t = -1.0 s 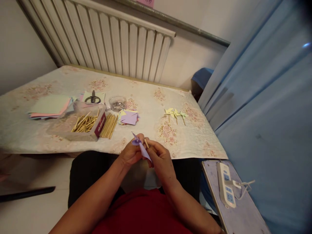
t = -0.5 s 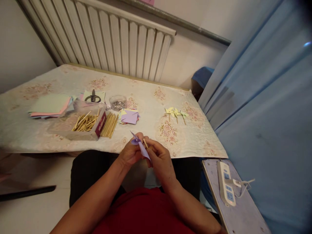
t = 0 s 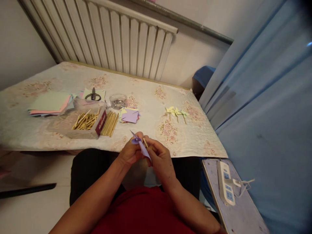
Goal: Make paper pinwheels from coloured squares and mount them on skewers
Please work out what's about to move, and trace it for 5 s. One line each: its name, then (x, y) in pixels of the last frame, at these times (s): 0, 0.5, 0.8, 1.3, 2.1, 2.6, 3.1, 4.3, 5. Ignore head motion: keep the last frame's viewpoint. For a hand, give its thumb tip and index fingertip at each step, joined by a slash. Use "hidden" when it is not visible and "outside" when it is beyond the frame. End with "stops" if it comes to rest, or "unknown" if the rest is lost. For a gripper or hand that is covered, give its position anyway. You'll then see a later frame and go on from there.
purple paper pinwheel: (139, 142) (139, 143) (139, 143) (139, 142) (142, 141) (144, 140) (147, 138) (142, 136) (148, 132)
wooden skewer: (146, 144) (146, 144) (146, 144) (146, 143) hidden hidden hidden (146, 154) (151, 151)
left hand: (144, 142)/(140, 144) (143, 142)/(140, 144) (143, 142)/(140, 144) (145, 142)/(141, 143) (146, 142)/(142, 141) (148, 141)/(145, 140) (150, 140)/(149, 141) (144, 136)/(142, 137) (139, 137)/(141, 144)
right hand: (146, 147)/(142, 140) (145, 146)/(141, 140) (145, 146)/(142, 140) (145, 148)/(141, 140) (148, 153)/(145, 146) (150, 151)/(146, 145) (149, 145)/(149, 144) (147, 157)/(146, 159) (151, 153)/(150, 154)

